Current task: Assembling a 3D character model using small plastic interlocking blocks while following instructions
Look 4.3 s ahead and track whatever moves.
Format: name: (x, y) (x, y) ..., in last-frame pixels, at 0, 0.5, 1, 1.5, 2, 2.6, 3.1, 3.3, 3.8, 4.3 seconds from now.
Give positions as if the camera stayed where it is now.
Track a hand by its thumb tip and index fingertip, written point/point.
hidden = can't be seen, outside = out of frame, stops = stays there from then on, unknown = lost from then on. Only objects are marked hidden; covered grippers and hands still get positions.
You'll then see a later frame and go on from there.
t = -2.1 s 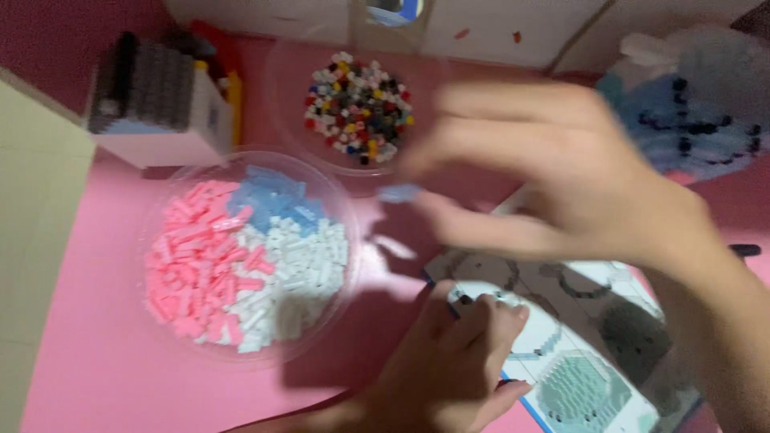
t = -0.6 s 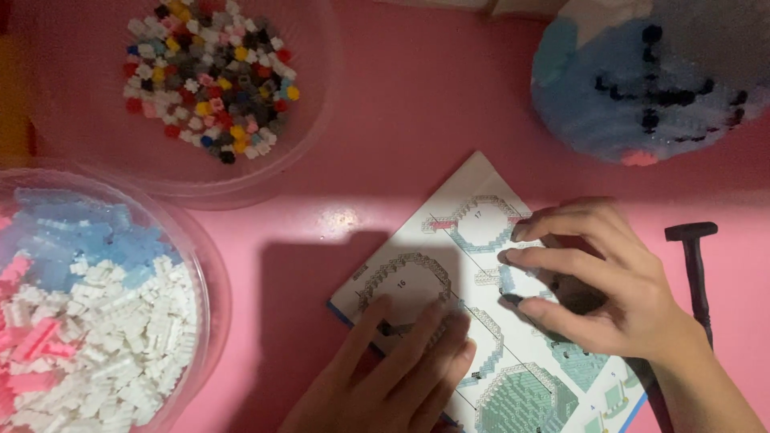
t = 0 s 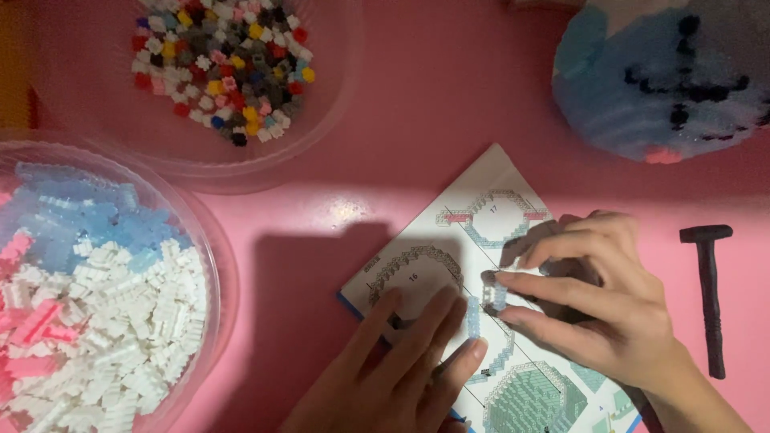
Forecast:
translucent blue long brick: (499, 295) (482, 294) (482, 294) (480, 296) (473, 297) (475, 286) (477, 287) (477, 285) (466, 271) (466, 270)
translucent blue long brick: hidden hidden hidden hidden hidden hidden (550, 262) (551, 266) (524, 308) (519, 303)
blue and black brick assembly: (450, 327) (450, 326) (448, 326) (446, 326) (444, 328) (445, 325) (427, 322) (426, 322) (415, 318) (419, 318)
left hand: (472, 410)/(473, 344) (475, 417)/(472, 342) (475, 428)/(471, 344) (473, 424)/(471, 343) (473, 423)/(470, 345) (460, 417)/(472, 344) (459, 360)/(476, 330) (463, 367)/(473, 327) (447, 355)/(468, 312) (449, 363)/(469, 309)
right hand: (500, 317)/(501, 276) (483, 316)/(483, 277) (484, 315)/(482, 275) (484, 315)/(482, 277) (479, 314)/(470, 280) (489, 313)/(485, 263) (547, 302)/(560, 258) (541, 285)/(545, 257) (528, 325)/(525, 309) (515, 334)/(528, 311)

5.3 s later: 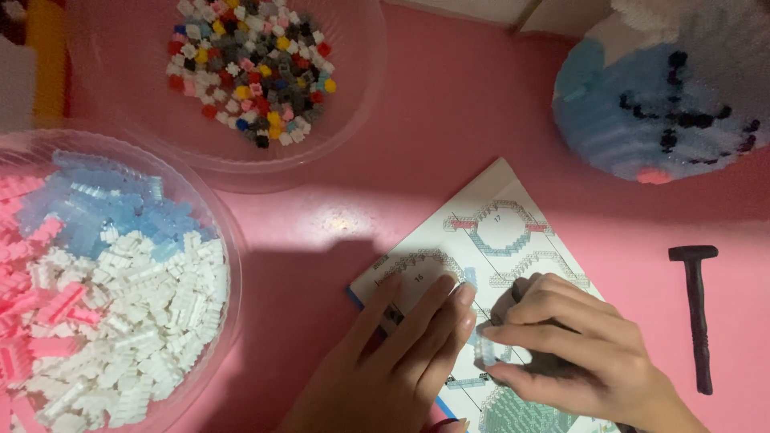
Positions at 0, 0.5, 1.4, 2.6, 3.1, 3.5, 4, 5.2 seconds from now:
blue and black brick assembly: (448, 326) (451, 325) (450, 324) (448, 323) (450, 324) (450, 324) (449, 324) (484, 314)
left hand: (474, 411)/(465, 303) (460, 418)/(464, 305) (467, 410)/(463, 304) (473, 413)/(463, 303) (471, 411)/(462, 307) (472, 407)/(463, 305) (445, 347)/(465, 306) (460, 370)/(487, 324)
right hand: (488, 370)/(487, 333) (480, 365)/(481, 331) (478, 365)/(484, 333) (478, 365)/(480, 332) (478, 364)/(483, 332) (475, 365)/(481, 334) (459, 358)/(492, 344) (497, 328)/(508, 300)

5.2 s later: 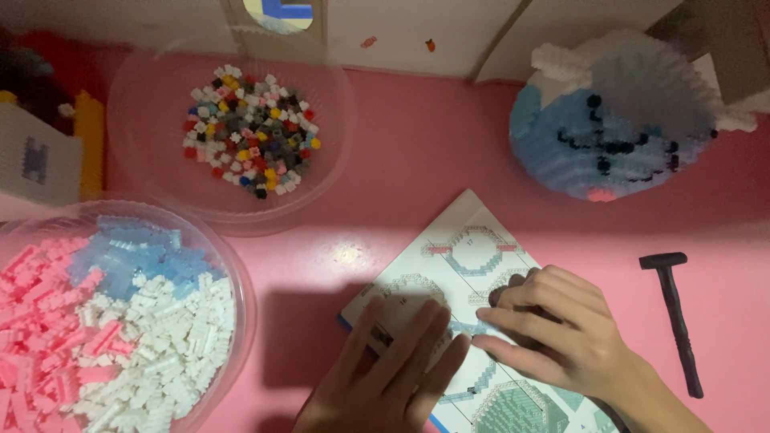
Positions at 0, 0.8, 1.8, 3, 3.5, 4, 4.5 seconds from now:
blue and black brick assembly: (460, 330) (460, 327) hidden (450, 331) stops
small light blue brick: hidden hidden hidden (522, 289) (509, 278) (507, 291) (500, 302)
left hand: (440, 382)/(462, 338) (436, 377)/(453, 339) (431, 370)/(448, 354) (446, 370)/(451, 359) (433, 375)/(452, 353) (434, 374)/(454, 348) (434, 401)/(455, 348)
right hand: (474, 342)/(481, 316) (489, 338)/(479, 321) (153, 292)/(154, 277) (536, 291)/(529, 293) (518, 283)/(511, 277) (518, 307)/(503, 286) (498, 313)/(500, 306)

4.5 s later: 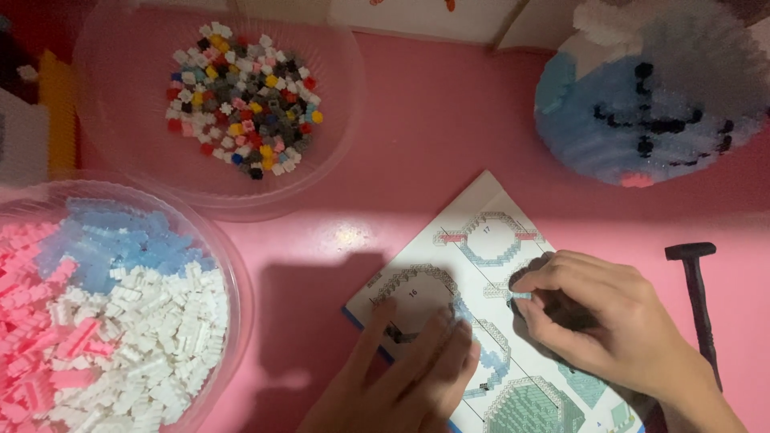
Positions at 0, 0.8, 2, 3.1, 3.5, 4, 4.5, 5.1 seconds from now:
blue and black brick assembly: (462, 328) (467, 336) (478, 356) (476, 356) (477, 356) (476, 357) (473, 354) (430, 389)
small light blue brick: (520, 295) (514, 303) (486, 324) (485, 324) (484, 323) (477, 327) hidden hidden
left hand: (450, 404)/(471, 345) (469, 378)/(485, 358) (474, 413)/(477, 375) (469, 417)/(474, 377) (470, 413)/(474, 379) (473, 416)/(474, 380) outside/(472, 379) outside/(468, 390)
right hand: (518, 306)/(519, 298) (531, 318)/(502, 290) (492, 336)/(485, 310) (489, 335)/(486, 308) (491, 335)/(486, 310) (481, 340)/(474, 319) (481, 332)/(489, 319) (129, 260)/(144, 260)

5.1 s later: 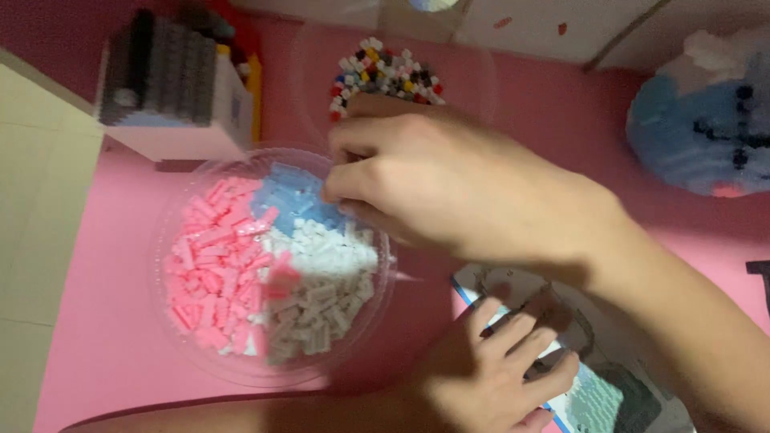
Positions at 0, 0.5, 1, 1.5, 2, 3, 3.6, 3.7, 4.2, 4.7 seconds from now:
blue and black brick assembly: (531, 355) (541, 345) (551, 335) (562, 325) (569, 322) (570, 322) (570, 321) (570, 320) (571, 321) (569, 327)
small light blue brick: hidden hidden (411, 224) (533, 257) (599, 275) (579, 297) (580, 298) (579, 297) (580, 297) (575, 302)
left hand: (552, 406)/(570, 356) (545, 410)/(566, 358) (549, 411)/(568, 356) (552, 374)/(557, 347) (556, 370)/(565, 344) (563, 372)/(569, 345) (562, 372)/(568, 345) (574, 388)/(568, 344) (560, 359)/(571, 341) (554, 374)/(564, 346)
right hand: (349, 205)/(357, 207) (322, 172)/(363, 179) (436, 237)/(434, 223) (608, 289)/(617, 275) (604, 300)/(603, 261) (582, 308)/(580, 283) (583, 308)/(581, 283) (581, 307)/(580, 282) (588, 309)/(582, 289) (576, 303)/(590, 297)

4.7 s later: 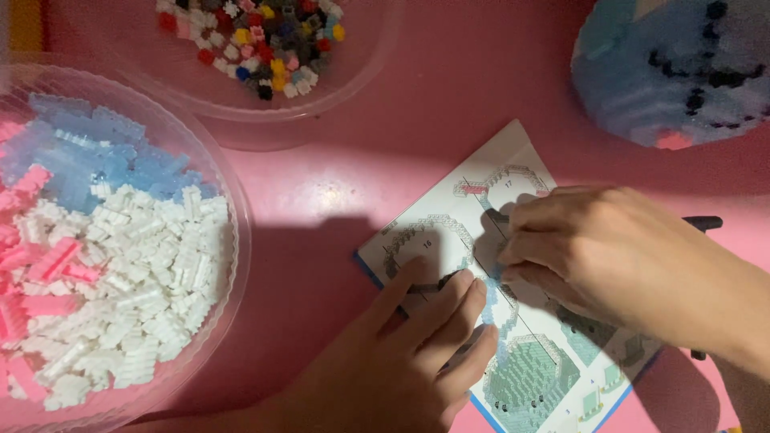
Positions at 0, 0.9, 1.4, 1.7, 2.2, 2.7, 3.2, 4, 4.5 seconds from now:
left hand: (467, 365)/(481, 329) (465, 368)/(475, 334) (469, 348)/(475, 323) (484, 378)/(474, 325) (475, 360)/(477, 336) (456, 354)/(484, 328) (455, 350)/(490, 331) (454, 347)/(478, 338) (463, 346)/(485, 330)
right hand: (498, 276)/(514, 267) (497, 276)/(508, 261) (498, 287)/(494, 251) (499, 287)/(490, 254) (497, 272)/(499, 248) (176, 161)/(154, 155) (162, 134)/(183, 113) (216, 125)/(211, 132) (14, 145)/(67, 130)

